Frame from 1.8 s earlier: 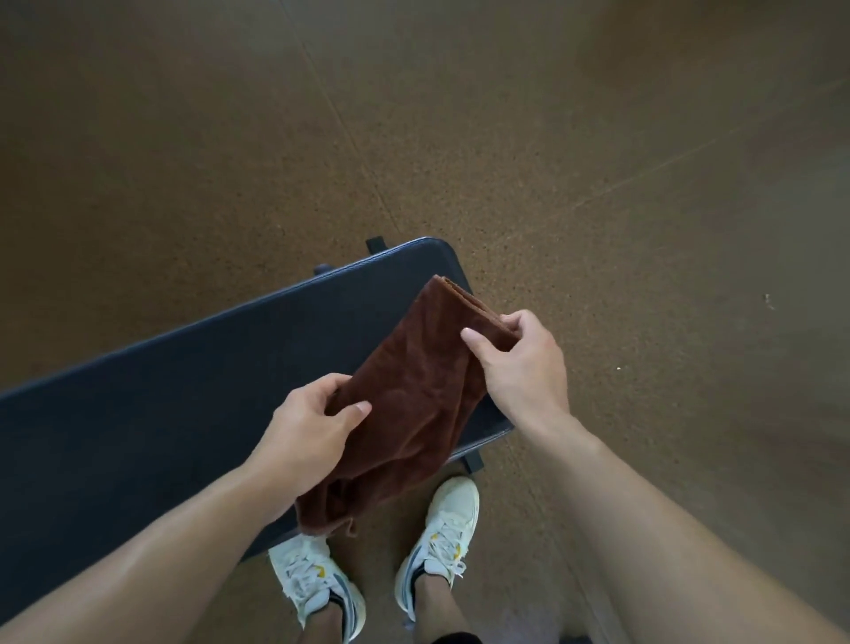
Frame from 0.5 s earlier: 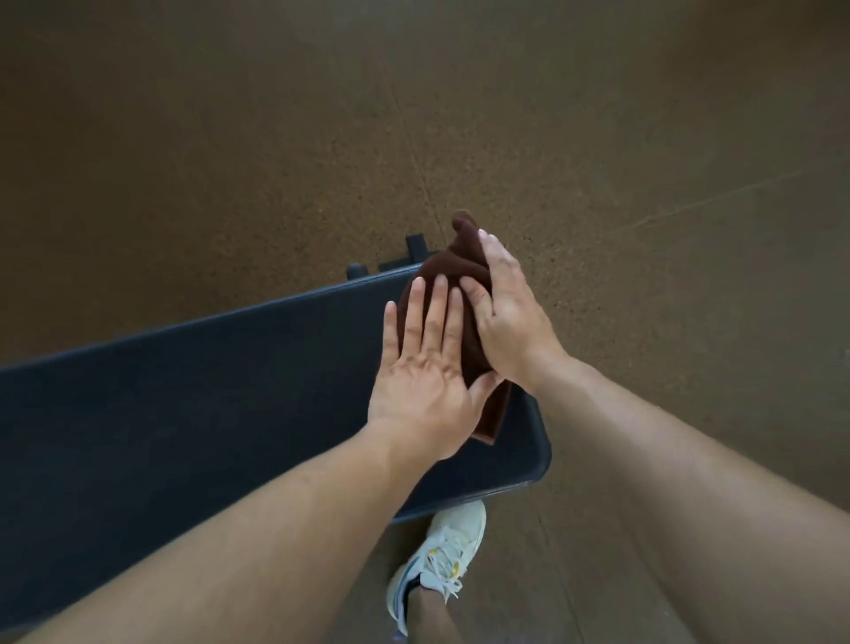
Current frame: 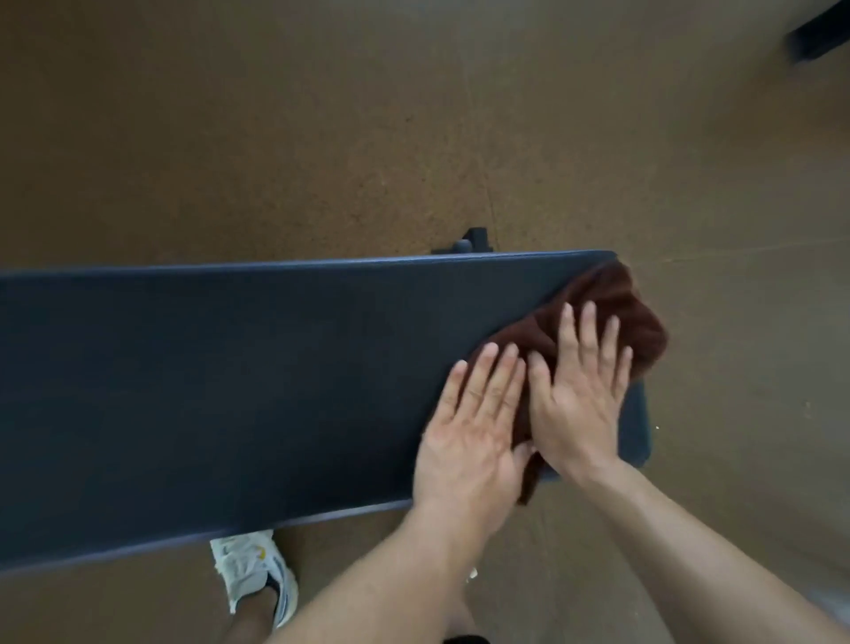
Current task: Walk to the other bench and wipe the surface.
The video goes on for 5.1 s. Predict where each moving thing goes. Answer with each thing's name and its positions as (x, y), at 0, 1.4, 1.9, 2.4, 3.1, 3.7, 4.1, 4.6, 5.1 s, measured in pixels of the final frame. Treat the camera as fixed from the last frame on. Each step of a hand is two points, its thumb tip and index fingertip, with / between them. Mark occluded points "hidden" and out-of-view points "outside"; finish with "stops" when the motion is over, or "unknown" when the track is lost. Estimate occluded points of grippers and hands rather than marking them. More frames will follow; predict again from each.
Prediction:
brown towel: (551, 348) (526, 408) outside (145, 351) (421, 432) outside outside outside outside
left hand: (534, 427)/(513, 352) (487, 489)/(509, 405) outside (157, 377)/(121, 278) (379, 524)/(400, 437) outside outside outside outside
right hand: (537, 353)/(566, 304) (523, 425)/(555, 384) outside (157, 284)/(178, 235) (416, 461)/(459, 413) outside outside outside outside

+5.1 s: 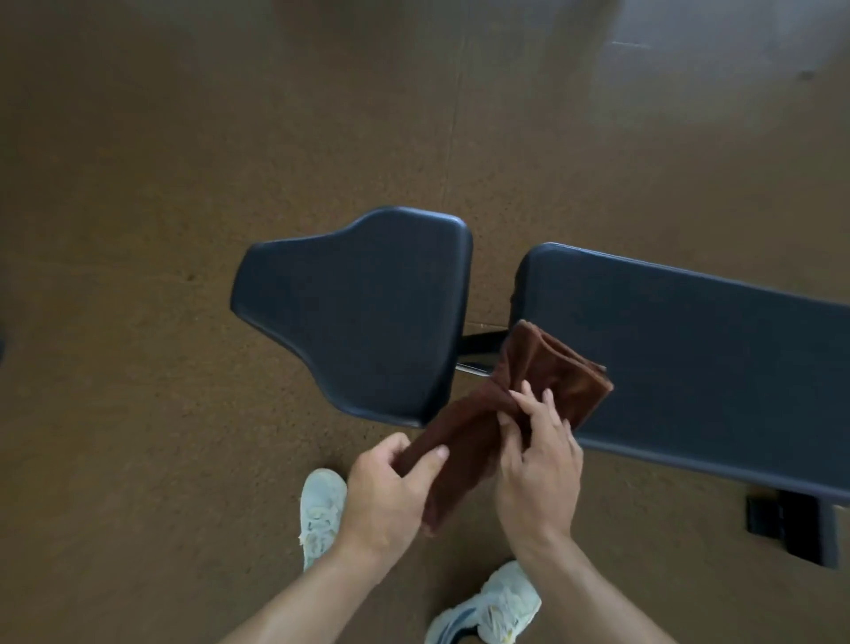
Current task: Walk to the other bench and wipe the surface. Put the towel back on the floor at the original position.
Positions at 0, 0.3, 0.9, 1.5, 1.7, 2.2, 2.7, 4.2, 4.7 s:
brown towel: (494, 405) (350, 374) (297, 277) (418, 274) (409, 333) (401, 433) outside hidden hidden
left hand: (443, 447)/(429, 473) (288, 350)/(255, 329) (288, 310)/(258, 267) (424, 277)/(434, 228) (417, 349)/(437, 298) (376, 504)/(397, 433) outside unknown
right hand: (507, 415)/(505, 392) (368, 379)/(423, 352) (273, 255)/(295, 226) (448, 235)/(475, 234) (450, 311)/(468, 305) (416, 436)/(429, 418) outside unknown

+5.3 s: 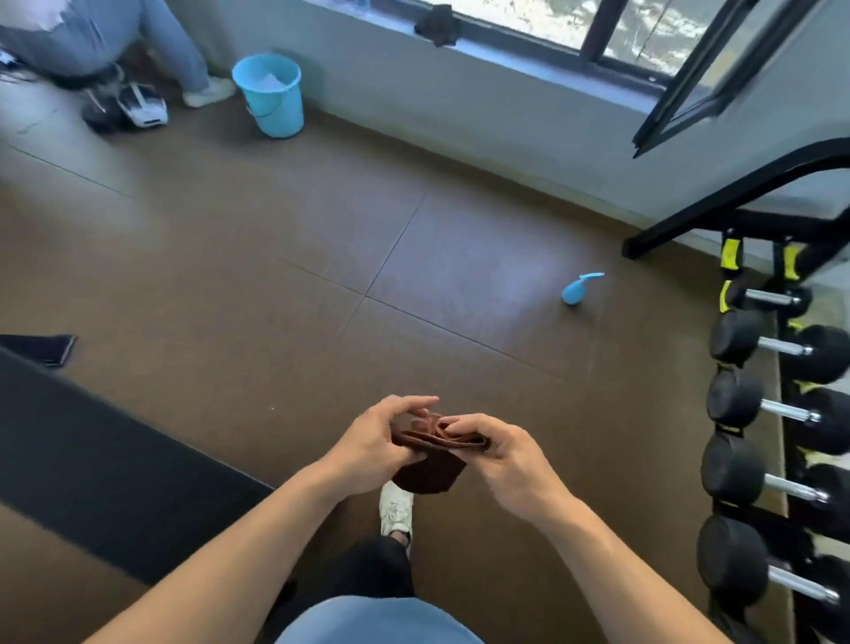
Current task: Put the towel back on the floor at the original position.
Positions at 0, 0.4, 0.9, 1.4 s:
brown towel: (430, 454) (541, 310) (647, 208) (676, 121)
left hand: (420, 456)/(439, 408) (536, 319)/(526, 299) (628, 212)/(645, 216) (684, 142)/(697, 124)
right hand: (457, 453)/(443, 435) (570, 315)/(545, 298) (667, 211)/(647, 199) (676, 122)/(680, 97)

